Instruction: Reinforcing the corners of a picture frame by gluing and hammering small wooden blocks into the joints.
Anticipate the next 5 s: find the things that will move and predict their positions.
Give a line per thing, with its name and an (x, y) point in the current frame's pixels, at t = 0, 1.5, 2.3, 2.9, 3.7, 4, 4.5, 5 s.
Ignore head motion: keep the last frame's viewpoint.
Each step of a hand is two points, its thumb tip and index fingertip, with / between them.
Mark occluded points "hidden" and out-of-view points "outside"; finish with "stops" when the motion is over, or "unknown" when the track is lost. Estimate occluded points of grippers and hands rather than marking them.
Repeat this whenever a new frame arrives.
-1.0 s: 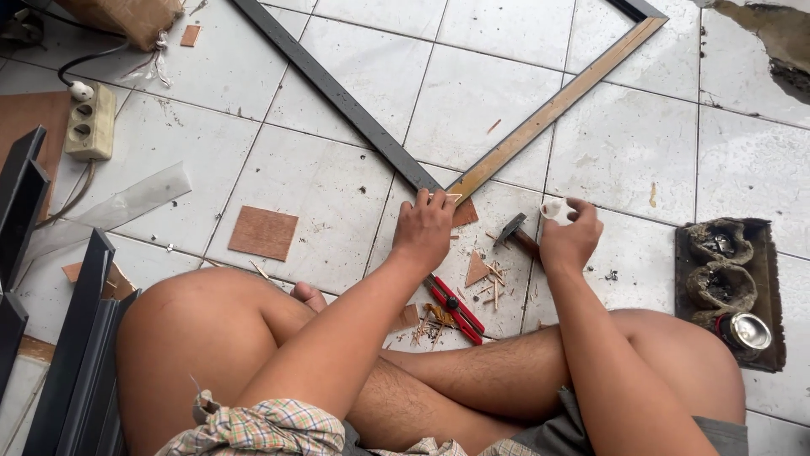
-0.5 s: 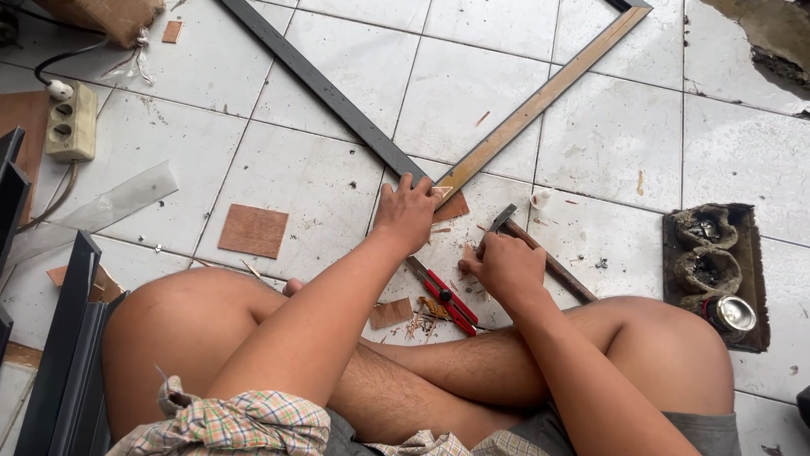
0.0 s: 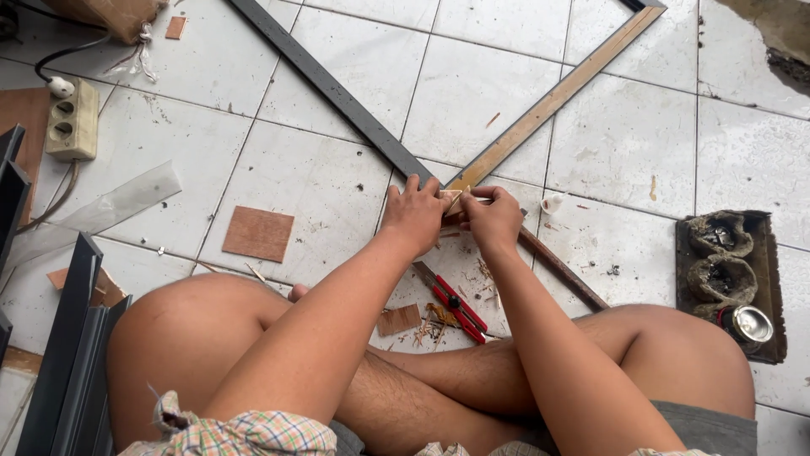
left hand: (431, 213)/(445, 205) (433, 216)/(442, 206) (420, 222)/(438, 201) (415, 223)/(426, 188) (429, 226)/(444, 190) (429, 227)/(443, 192) (439, 218)/(445, 196) (446, 207)/(437, 184)
right hand: (465, 198)/(474, 195) (463, 226)/(464, 228) (468, 216)/(460, 191) (469, 220)/(463, 189) (474, 208)/(475, 175) (466, 217)/(459, 188) (477, 205)/(482, 177) (473, 201)/(476, 195)

